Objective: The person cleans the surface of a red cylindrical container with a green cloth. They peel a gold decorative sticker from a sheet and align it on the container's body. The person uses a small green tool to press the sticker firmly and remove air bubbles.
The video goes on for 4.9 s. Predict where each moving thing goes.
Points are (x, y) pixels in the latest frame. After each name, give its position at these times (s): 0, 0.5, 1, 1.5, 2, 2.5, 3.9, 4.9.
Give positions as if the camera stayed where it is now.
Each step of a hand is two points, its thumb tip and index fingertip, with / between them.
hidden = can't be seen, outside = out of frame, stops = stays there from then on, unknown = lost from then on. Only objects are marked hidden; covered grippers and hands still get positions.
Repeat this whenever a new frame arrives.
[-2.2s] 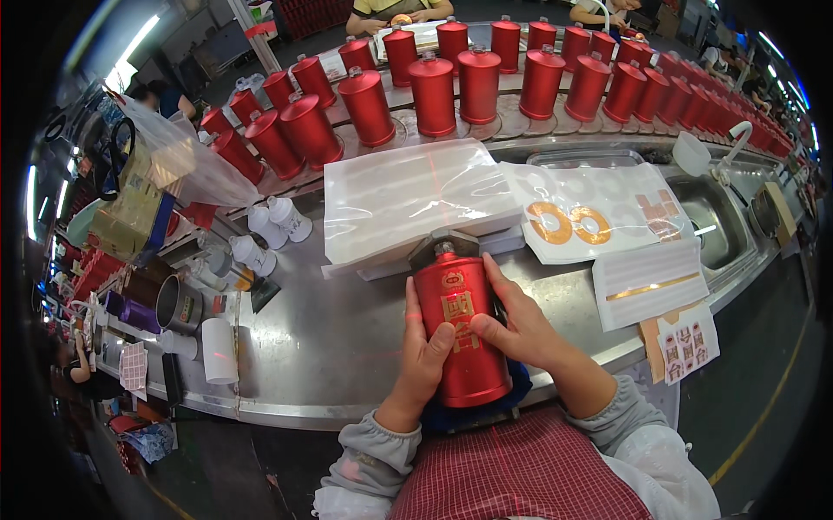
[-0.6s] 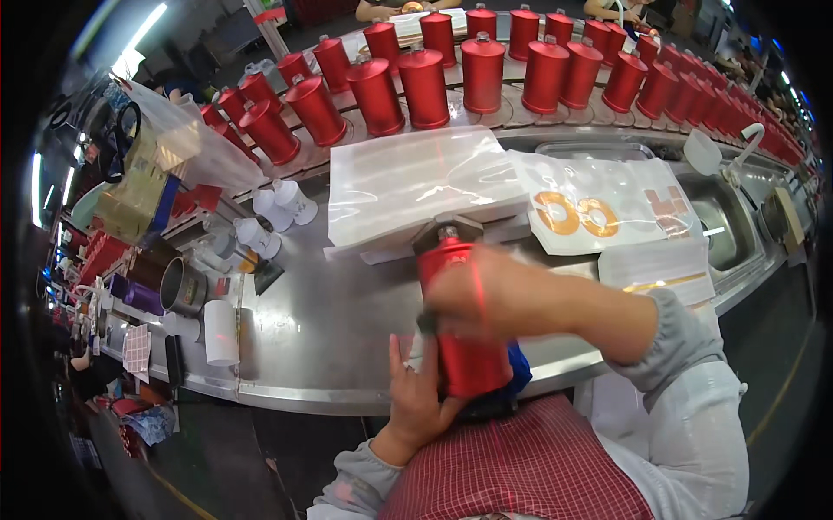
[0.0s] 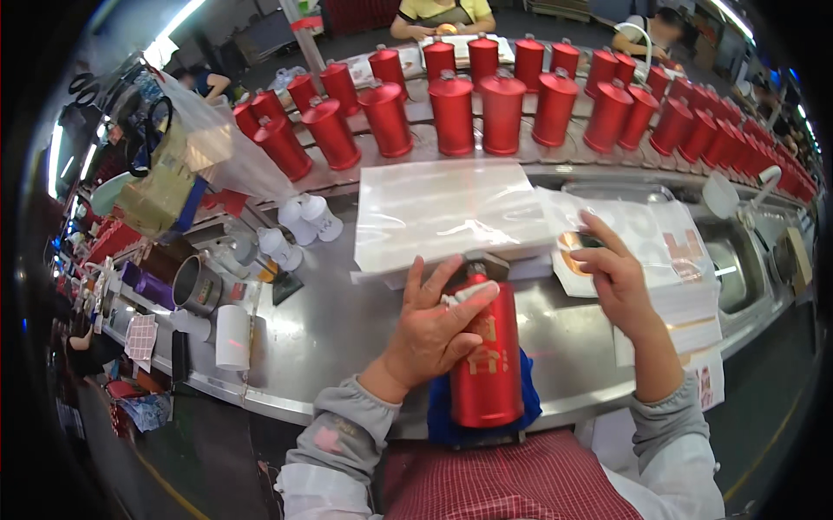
small green scraper: (588, 242) (545, 207) (499, 176) hidden hidden hidden hidden (560, 244)
stack of gold sticker sheets: (450, 220) (443, 221) (441, 220) (436, 211) (437, 211) (440, 210) (450, 215) (450, 215)
translucent white cover sheet: (450, 212) (444, 216) (444, 216) (439, 206) (449, 207) (460, 206) (474, 211) (435, 110)
left hand: (480, 347)/(479, 289) (384, 314)/(385, 298) (366, 260)/(371, 260) (365, 262)/(368, 265) (367, 259)/(375, 259) (370, 254)/(377, 255) (405, 186)/(399, 183) (517, 156)/(508, 156)
right hand: (595, 271)/(571, 249) (576, 243)/(549, 233) (510, 199)/(485, 195) (396, 229)/(388, 230) (384, 252)/(389, 249) (380, 262)/(389, 249) (484, 156)/(485, 156) (546, 200)/(521, 182)

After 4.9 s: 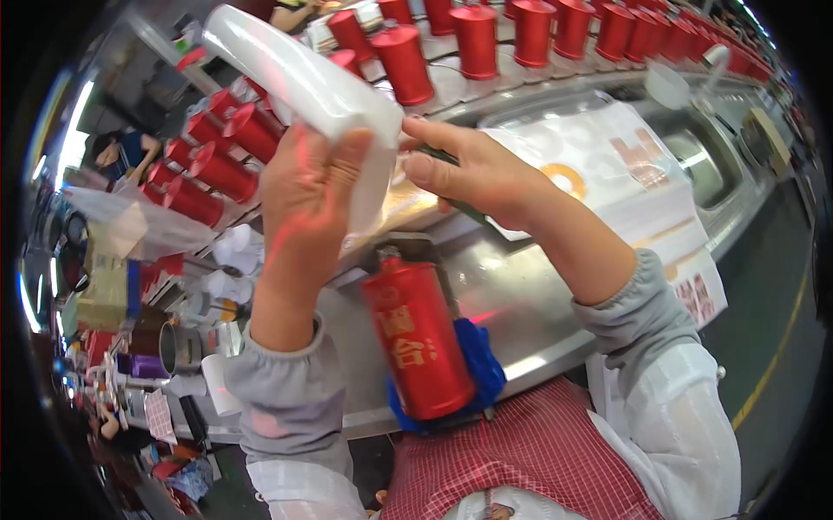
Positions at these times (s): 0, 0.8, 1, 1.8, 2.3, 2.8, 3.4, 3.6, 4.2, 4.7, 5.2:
red cylindrical bottle: (416, 338) (416, 338) (416, 338) (416, 338) (415, 336) (389, 341) (412, 335) (413, 329) (419, 321) stops
small green scraper: (458, 201) hidden hidden hidden hidden hidden hidden hidden outside hidden hidden
translucent white cover sheet: (319, 97) (640, 366) (640, 366) hidden hidden hidden hidden hidden hidden hidden hidden
gold decorative sticker strip: hidden (364, 176) (364, 176) (339, 172) (475, 95) (671, 153) (681, 132) (648, 108) (353, 389) (473, 363) (471, 360)
left hand: (356, 128)/(357, 129) (422, 389)/(348, 261) (332, 369)/(304, 322) (361, 376)/(361, 359) (364, 371)/(367, 355) (337, 370)/(343, 356) (450, 407)/(374, 349) (452, 400)/(376, 345) (368, 366)/(367, 357) (399, 374)/(396, 373) (400, 373)/(397, 375)
right hand: (407, 164)/(397, 145) (669, 356)/(676, 350) (727, 312)/(724, 300) (413, 132)/(426, 126) (546, 53)/(558, 58) (690, 161)/(692, 158) (690, 86)/(693, 84) (645, 49)/(655, 44) (490, 138)/(596, 122) (589, 288)/(600, 291) (577, 293)/(586, 296)

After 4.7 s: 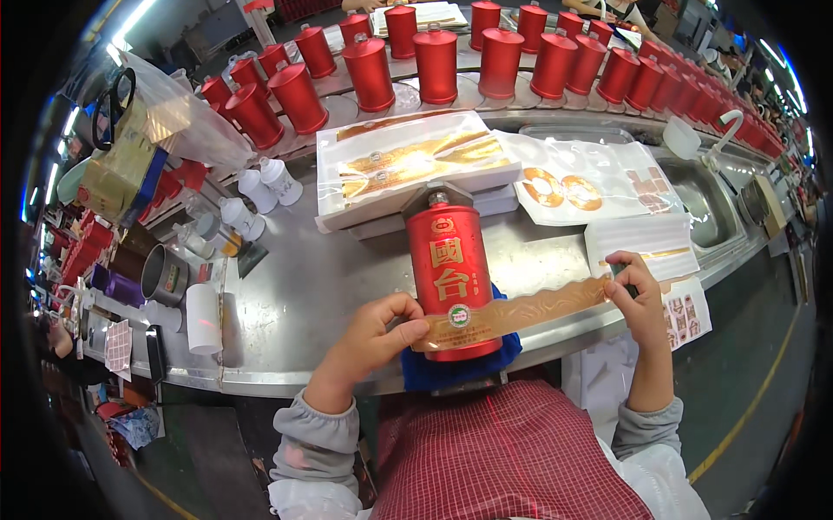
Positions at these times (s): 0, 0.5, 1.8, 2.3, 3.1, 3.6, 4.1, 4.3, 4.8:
gold decorative sticker strip: (514, 315) (509, 315) (505, 317) (500, 317) (499, 316) (499, 318) (498, 317) (501, 322) (503, 321)
left hand: (425, 325)/(418, 327) (427, 324)/(419, 329) (435, 324)/(420, 282) (435, 325)/(423, 283) (435, 326)/(427, 279) (436, 325)/(428, 280) (440, 325)/(432, 280) (451, 337)/(413, 286) (459, 358)/(422, 321)
right hand: (608, 286)/(616, 292) (595, 292)/(602, 297) (585, 295)/(593, 299) (580, 294)/(590, 298) (580, 291)/(589, 296) (580, 295)/(587, 298) (579, 293)/(588, 295) (581, 294)/(590, 295) (582, 288)/(591, 288)

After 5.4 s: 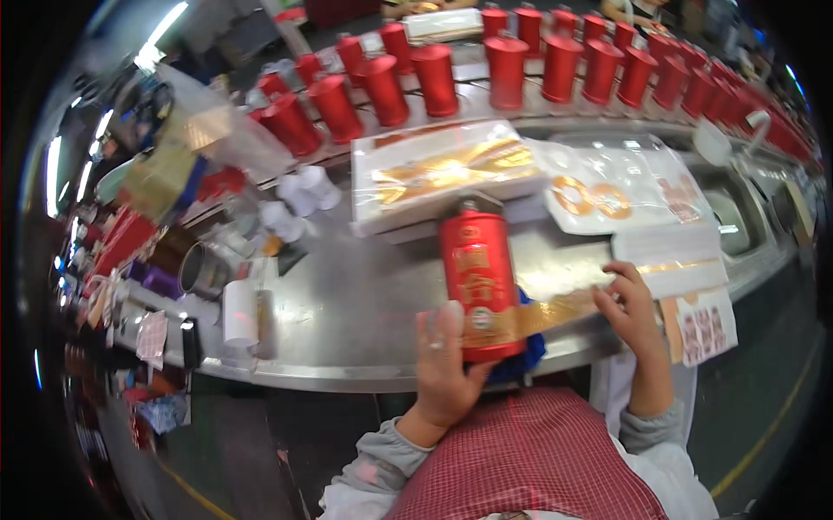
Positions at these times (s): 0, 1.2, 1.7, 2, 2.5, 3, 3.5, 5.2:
small green scraper: hidden (610, 304) (595, 300) (578, 302) (573, 309) hidden hidden (531, 332)
gold decorative sticker strip: (525, 320) (521, 325) (532, 316) (497, 325) (500, 325) (492, 325) (484, 330) (483, 332)
left hand: (497, 356)/(452, 310) (508, 360)/(487, 308) (517, 360)/(506, 311) (497, 357)/(465, 311) (505, 358)/(473, 305) (492, 359)/(458, 309) (474, 364)/(443, 309) (479, 325)/(439, 280)
right hand: (601, 297)/(610, 298) (588, 312)/(596, 314) (575, 311)/(583, 313) (559, 317)/(567, 318) (550, 322)/(549, 308) (514, 361)/(520, 301) (510, 358)/(518, 298) (535, 326)/(522, 298)

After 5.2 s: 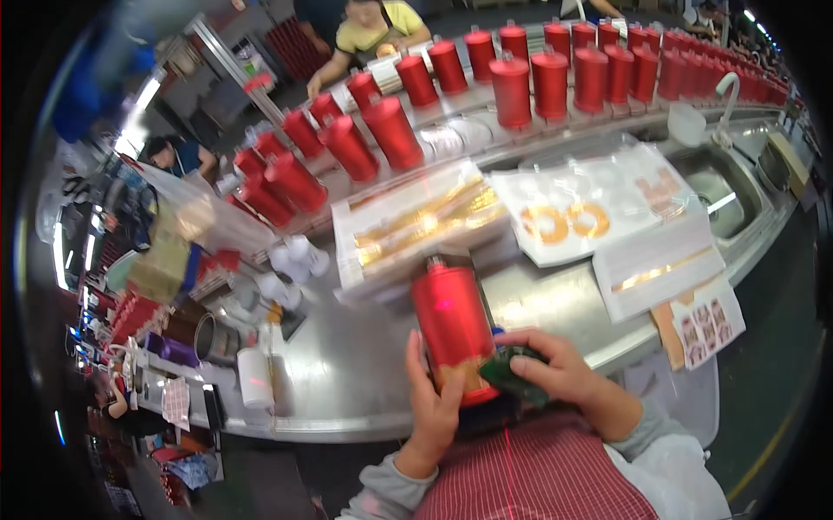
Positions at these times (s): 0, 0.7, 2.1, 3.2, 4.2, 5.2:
small green scraper: (512, 370) (504, 342) (501, 345) (514, 357) stops
gold decorative sticker strip: (466, 376) (486, 366) (468, 373) stops
left hand: (461, 371)/(423, 332) (453, 373)/(464, 369) (481, 398)/(438, 359) (439, 371)/(419, 330) (460, 369)/(423, 329) (482, 410)/(453, 374)
right hand: (514, 364)/(500, 339) (515, 361)/(498, 340) (482, 377)/(489, 369) (499, 398)/(490, 353) stops

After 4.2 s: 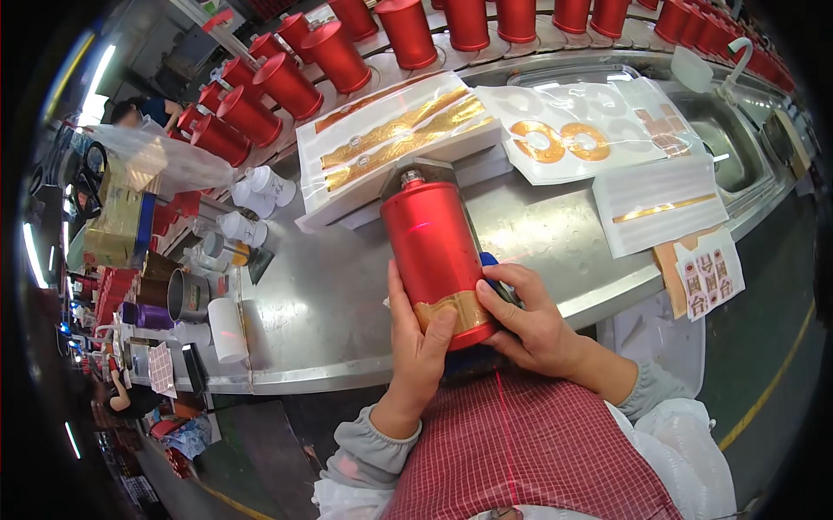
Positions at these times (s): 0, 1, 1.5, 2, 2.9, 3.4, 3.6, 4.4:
small green scraper: (505, 294) (506, 292) (505, 292) (486, 299) (448, 312) (465, 306) (471, 300) (480, 269)
left hand: (443, 307)/(398, 260) (470, 355)/(435, 314) (458, 358)/(450, 333) (459, 356)/(445, 323) (472, 342)/(409, 288) (468, 342)/(408, 293) (463, 345)/(404, 287) (445, 292)/(393, 252)

